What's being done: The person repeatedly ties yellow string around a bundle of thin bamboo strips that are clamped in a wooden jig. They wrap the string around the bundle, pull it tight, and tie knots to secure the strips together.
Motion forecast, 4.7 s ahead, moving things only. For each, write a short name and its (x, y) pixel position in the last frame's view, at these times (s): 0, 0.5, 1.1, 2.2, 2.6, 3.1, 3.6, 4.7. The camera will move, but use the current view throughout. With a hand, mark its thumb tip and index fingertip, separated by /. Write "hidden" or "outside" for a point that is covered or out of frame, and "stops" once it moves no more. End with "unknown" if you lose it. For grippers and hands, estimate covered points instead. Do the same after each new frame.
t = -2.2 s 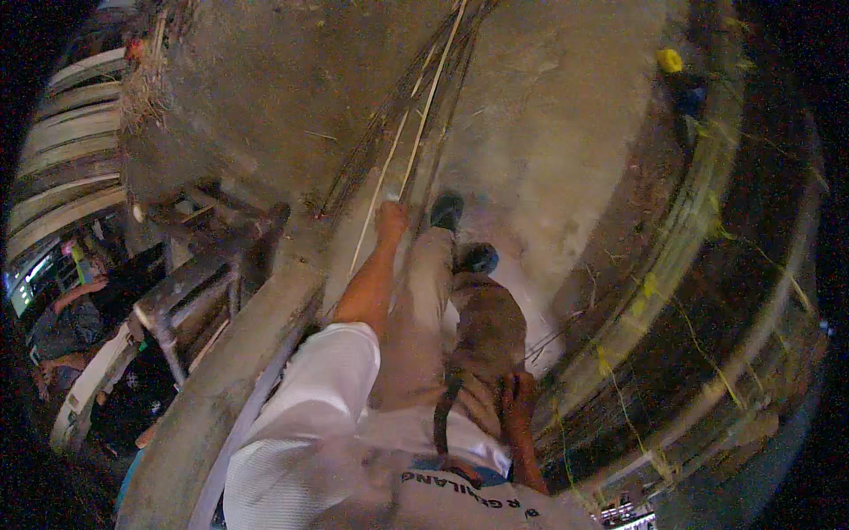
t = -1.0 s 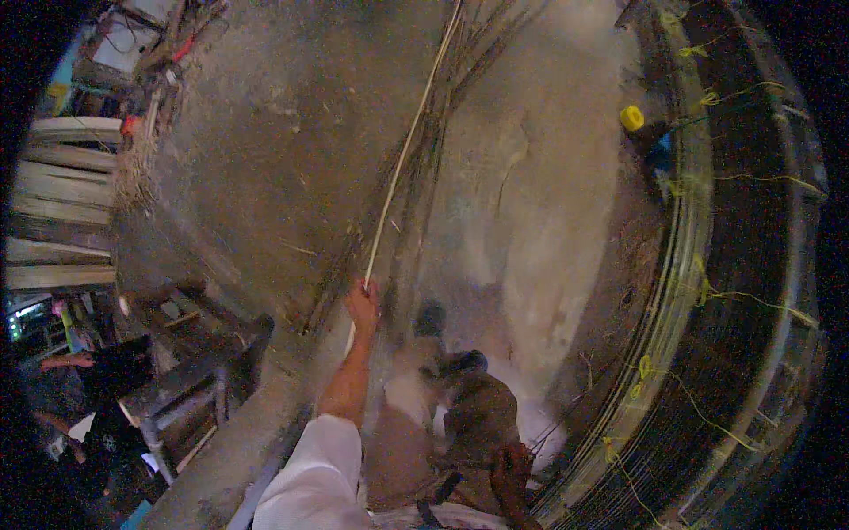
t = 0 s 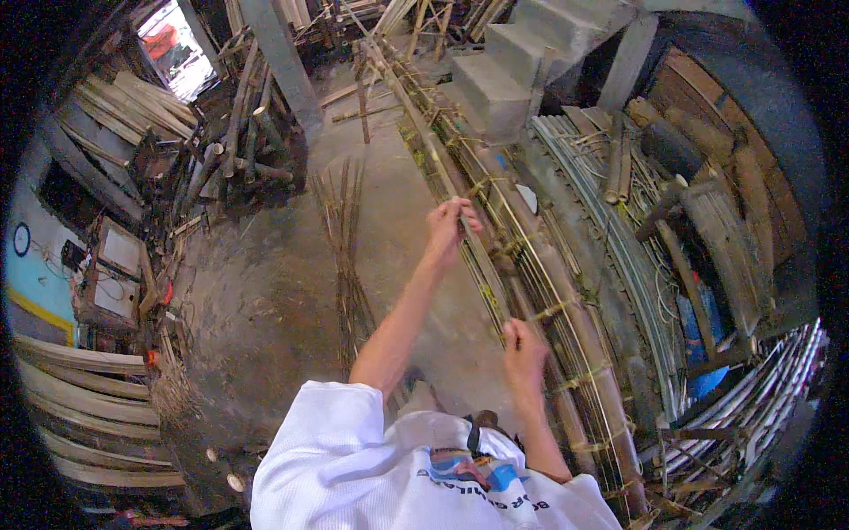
long thin bamboo strip: (451, 199) (554, 295) (599, 381) (573, 356) (571, 354) (574, 358) (582, 380) hidden
yellow string: hidden hidden (619, 426) (573, 446) (624, 416) (593, 447) (593, 435) (582, 432)
yellow string: hidden hidden (653, 479) (653, 479) (653, 479) (653, 479) (653, 479) (653, 462)
left hand: (456, 200)/(466, 205) (570, 320)/(564, 318) (617, 376)/(615, 371) (598, 435)/(597, 431) (595, 432)/(603, 430) (601, 437)/(597, 433) (649, 415)/(640, 416) (614, 484)/(616, 484)
right hand: (507, 328)/(511, 321) (627, 429)/(628, 426) (659, 488)/(645, 498) (551, 466)/(556, 459) (652, 379)/(641, 384) (579, 472)/(577, 476) (548, 455)/(548, 457) (658, 455)/(655, 461)

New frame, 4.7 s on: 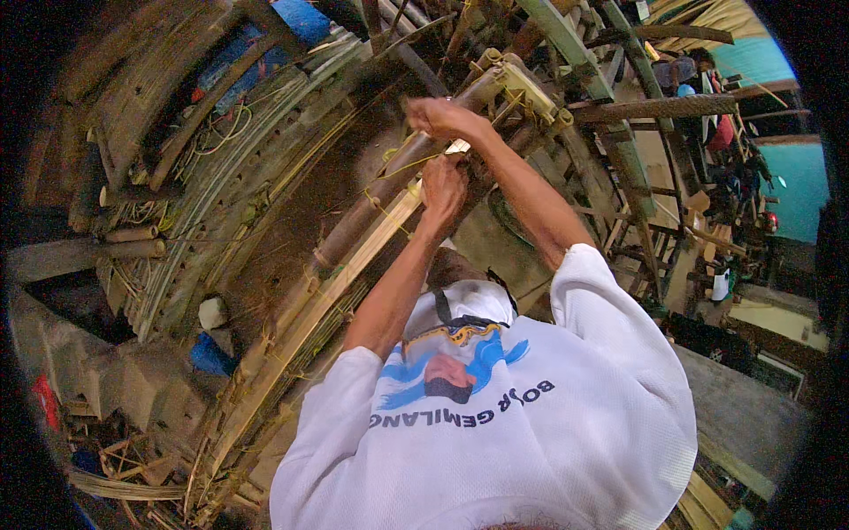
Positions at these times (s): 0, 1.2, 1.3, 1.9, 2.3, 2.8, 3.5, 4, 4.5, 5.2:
yellow string: (422, 148) (468, 176) (443, 183) (443, 183) (443, 183) (443, 183) (443, 183) (443, 183) hidden hidden
yellow string: (515, 101) (515, 101) (515, 101) (486, 76) (498, 91) (554, 134) (511, 107) (494, 81) (503, 112) (503, 112)
yellow string: hidden hidden hidden hidden hidden hidden hidden hidden (322, 262) (371, 292)
left hand: (462, 164)/(461, 157) (463, 112)/(451, 110) (485, 112)/(472, 107) (513, 108)/(505, 112) (509, 113)/(499, 114) (508, 111)/(503, 109) (456, 50)/(462, 59) (423, 52)/(427, 60) (587, 229)/(579, 209) (349, 292)/(345, 289)
right hand: (410, 116)/(419, 112) (533, 180)/(513, 192) (549, 164)/(523, 172) (434, 103)/(425, 96) (468, 63)/(471, 56) (556, 133)/(559, 138) (539, 142)/(538, 154) (563, 114)/(554, 114) (429, 252)/(428, 255) (418, 300)/(409, 298)

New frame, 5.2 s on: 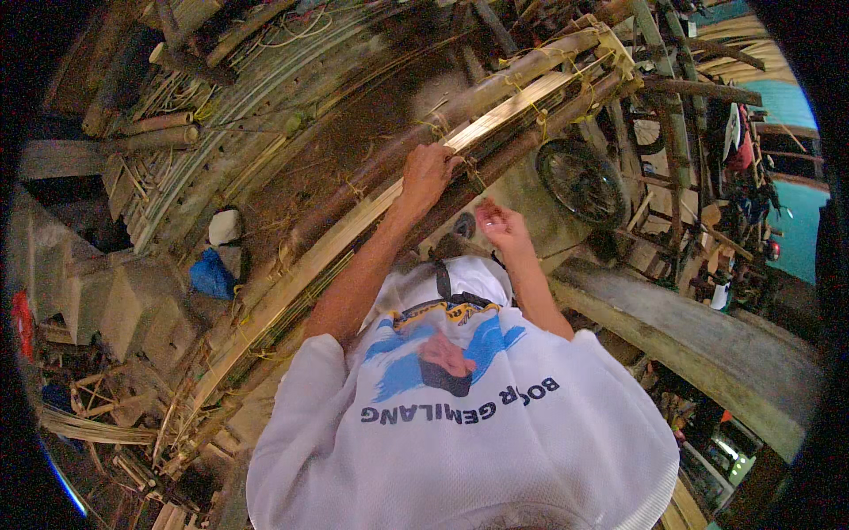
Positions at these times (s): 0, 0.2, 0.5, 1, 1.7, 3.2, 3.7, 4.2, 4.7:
yellow string: (471, 172) (487, 155) (429, 142) (463, 165) (468, 160) (468, 160) (467, 148) (451, 139) (451, 139)
yellow string: hidden hidden hidden hidden (388, 228) (384, 222) (395, 228) (392, 229) (325, 290)
left hand: (459, 160)/(451, 159) (457, 161)/(453, 162) (457, 160)/(456, 162) (456, 159)/(451, 161) (387, 173)/(371, 178) (342, 139)/(351, 145) (443, 121)/(439, 98) (362, 64)/(357, 67) (316, 284)/(307, 278)
right hand: (502, 201)/(494, 197) (515, 132)/(512, 125) (416, 118)/(418, 108) (496, 183)/(497, 189) (423, 249)/(405, 262) (446, 227)/(441, 233) (461, 244)/(453, 250) (465, 267)/(449, 267) (362, 291)/(349, 291)

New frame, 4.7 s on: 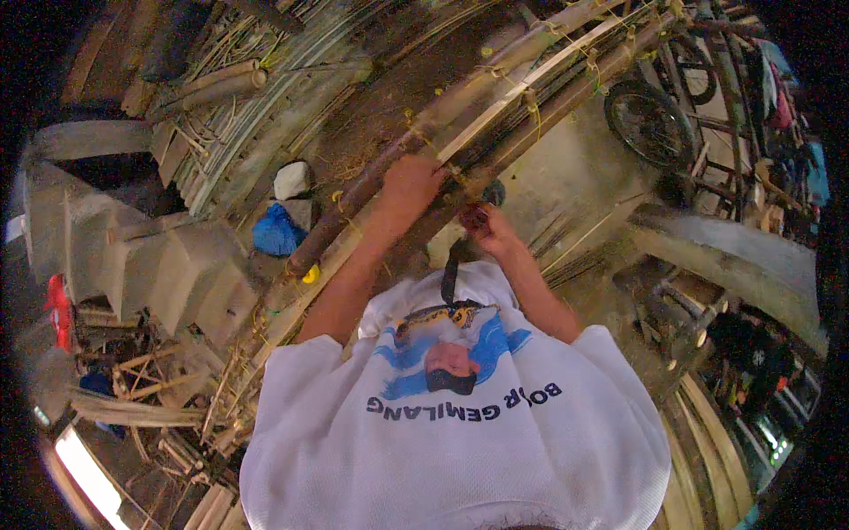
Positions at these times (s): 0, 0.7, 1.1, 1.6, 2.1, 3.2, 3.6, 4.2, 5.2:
yellow string: (458, 176) (381, 153) (394, 143) (337, 112) (449, 169) (520, 133) stops
yellow string: hidden hidden hidden hidden (375, 248) (319, 232) (338, 228) (375, 235) (377, 242)
left hand: (446, 172)/(431, 171) (458, 161)/(455, 163) (453, 162)/(450, 161) (455, 157)/(451, 162) (418, 112)/(428, 124) (387, 240)/(383, 226) (377, 236)/(378, 236) (333, 155)/(339, 167) (399, 237)/(406, 230)
right hand: (480, 197)/(465, 200) (397, 110)/(417, 113) (407, 108)/(420, 101) (390, 112)/(407, 115) (512, 185)/(512, 193) (294, 210)/(301, 204) (351, 227)/(357, 225) (448, 246)/(445, 253) (401, 251)/(410, 254)

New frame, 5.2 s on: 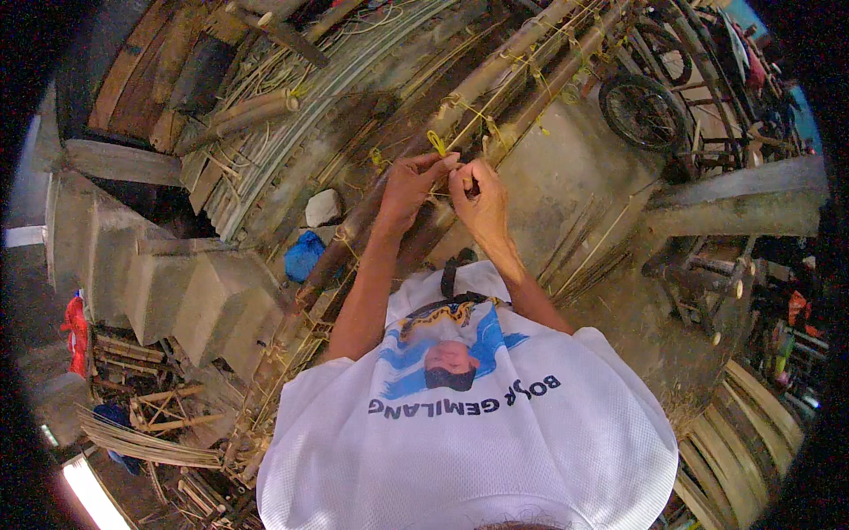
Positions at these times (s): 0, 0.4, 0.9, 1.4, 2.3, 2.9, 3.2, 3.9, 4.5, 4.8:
yellow string: (439, 148) (442, 151) (446, 163) (435, 164) (413, 206) stops
yellow string: (345, 242) (345, 242) (345, 242) (345, 242) (377, 271) (246, 271) (337, 256) (375, 267) (361, 263) (361, 263)
left hand: (454, 159)/(457, 161) (455, 163)/(456, 172) (451, 155)/(450, 170) (427, 121)/(434, 134) (362, 268)/(357, 267) (360, 260)/(358, 254) (389, 265)/(387, 259) (334, 219)/(350, 230) (315, 246)/(313, 257) (332, 323)/(330, 320)
right hand: (455, 176)/(464, 180) (457, 185)/(464, 188) (455, 199)/(460, 204) (450, 216)/(456, 216) (415, 272)/(399, 287) (268, 271)/(281, 261) (348, 222)/(357, 212) (449, 263)/(450, 266) (428, 293)/(414, 300) (391, 329)/(383, 332)

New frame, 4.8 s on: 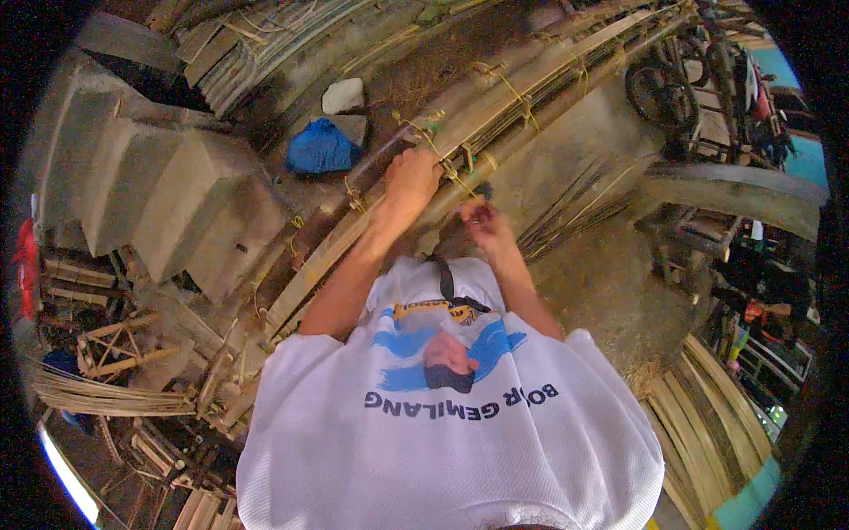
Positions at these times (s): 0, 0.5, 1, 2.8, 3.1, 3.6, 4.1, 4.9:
yellow string: (451, 172) (370, 146) (416, 152) (448, 161) (448, 161) (448, 161) (448, 161) hidden
yellow string: (354, 199) (354, 199) (354, 199) (288, 162) (375, 221) (383, 239) (409, 256) (354, 224)
yellow string: hidden hidden (294, 252) (294, 252) (294, 252) (294, 252) (294, 252) (371, 237)
left hand: (437, 171)/(430, 169) (441, 168)/(441, 161) (443, 167)/(438, 174) (383, 221)/(383, 217) (383, 222)/(382, 216) (343, 137)/(350, 152) (301, 188)/(307, 201) (335, 272)/(333, 262)
right hand: (483, 199)/(475, 200) (395, 109)/(405, 96) (500, 190)/(499, 192) (329, 189)/(339, 187) (448, 225)/(446, 234) (489, 233)/(483, 236) (632, 260)/(624, 261) (358, 268)/(367, 286)

